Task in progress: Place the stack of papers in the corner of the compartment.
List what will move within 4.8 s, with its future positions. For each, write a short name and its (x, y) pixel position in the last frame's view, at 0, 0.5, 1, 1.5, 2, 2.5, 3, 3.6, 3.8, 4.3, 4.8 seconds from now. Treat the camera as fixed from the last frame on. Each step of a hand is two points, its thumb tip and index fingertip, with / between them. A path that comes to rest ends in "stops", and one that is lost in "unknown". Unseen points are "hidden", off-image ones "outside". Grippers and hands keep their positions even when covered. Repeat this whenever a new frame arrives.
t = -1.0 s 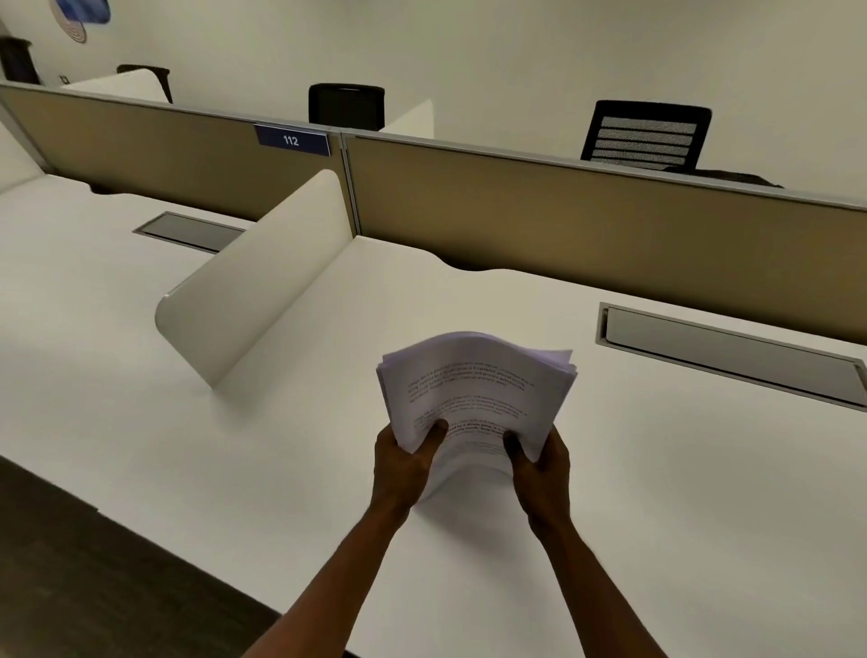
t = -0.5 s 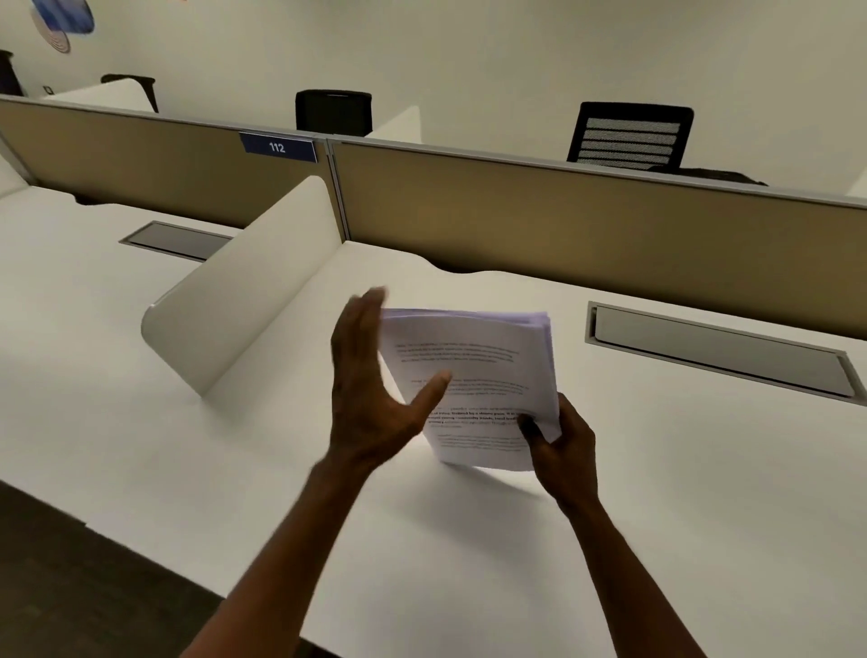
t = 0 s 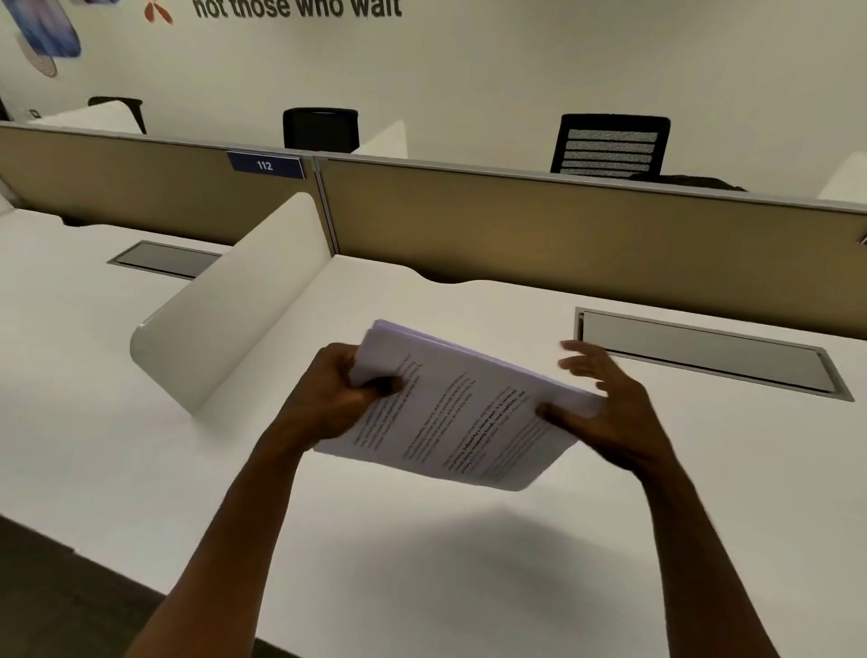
stack of printed papers: (457, 411) (469, 443) (474, 444) (477, 438) (463, 389) (461, 421) (468, 411) (460, 415) (465, 427) (458, 437) (455, 437)
left hand: (399, 381)/(395, 383) (402, 427)/(401, 418) (404, 444)/(405, 428) (414, 406)/(342, 336) (429, 367)/(427, 362) (426, 426)/(426, 418) (418, 383)/(345, 319) (391, 383)/(392, 383) (395, 403)/(396, 397) (394, 435)/(392, 415) (395, 434)/(392, 423)
right hand: (540, 406)/(561, 349) (530, 451)/(534, 431) (524, 468)/(535, 444) (533, 450)/(537, 434) (551, 397)/(585, 324) (500, 442)/(501, 421) (515, 429)/(513, 409) (539, 437)/(552, 385) (528, 444)/(531, 420) (518, 455)/(524, 429) (512, 448)/(521, 429)

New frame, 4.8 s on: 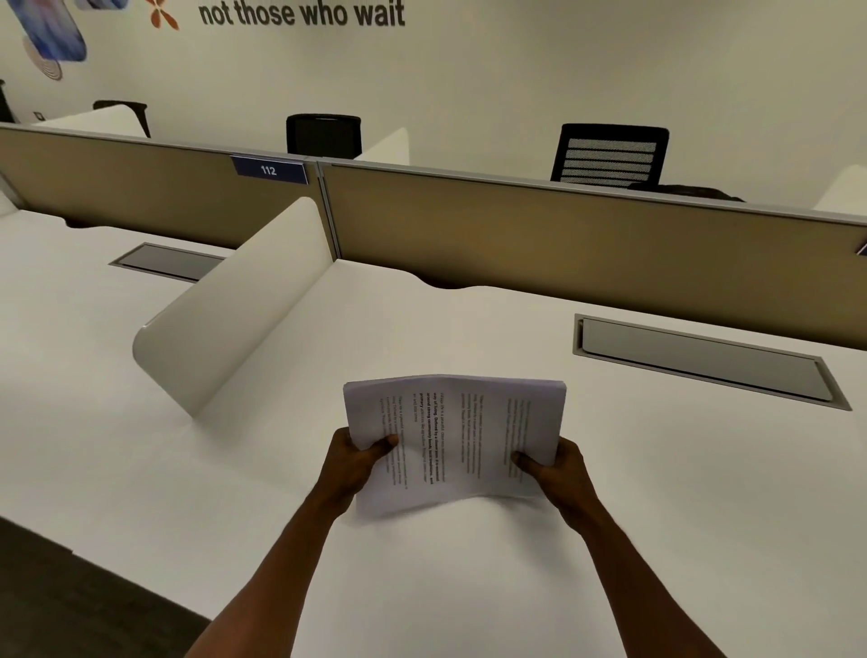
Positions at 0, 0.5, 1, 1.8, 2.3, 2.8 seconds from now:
stack of printed papers: (455, 441) (465, 415) (450, 433) (340, 304) stops
left hand: (395, 438)/(392, 427) (427, 454)/(419, 441) (389, 393)/(374, 393) (320, 268)/(311, 274) (326, 288)/(310, 280) (325, 283)/(300, 265)
right hand: (511, 453)/(521, 434) (482, 446)/(497, 420) (471, 449)/(476, 419) (365, 300)/(372, 301) (361, 296)/(385, 294) (354, 301)/(381, 291)

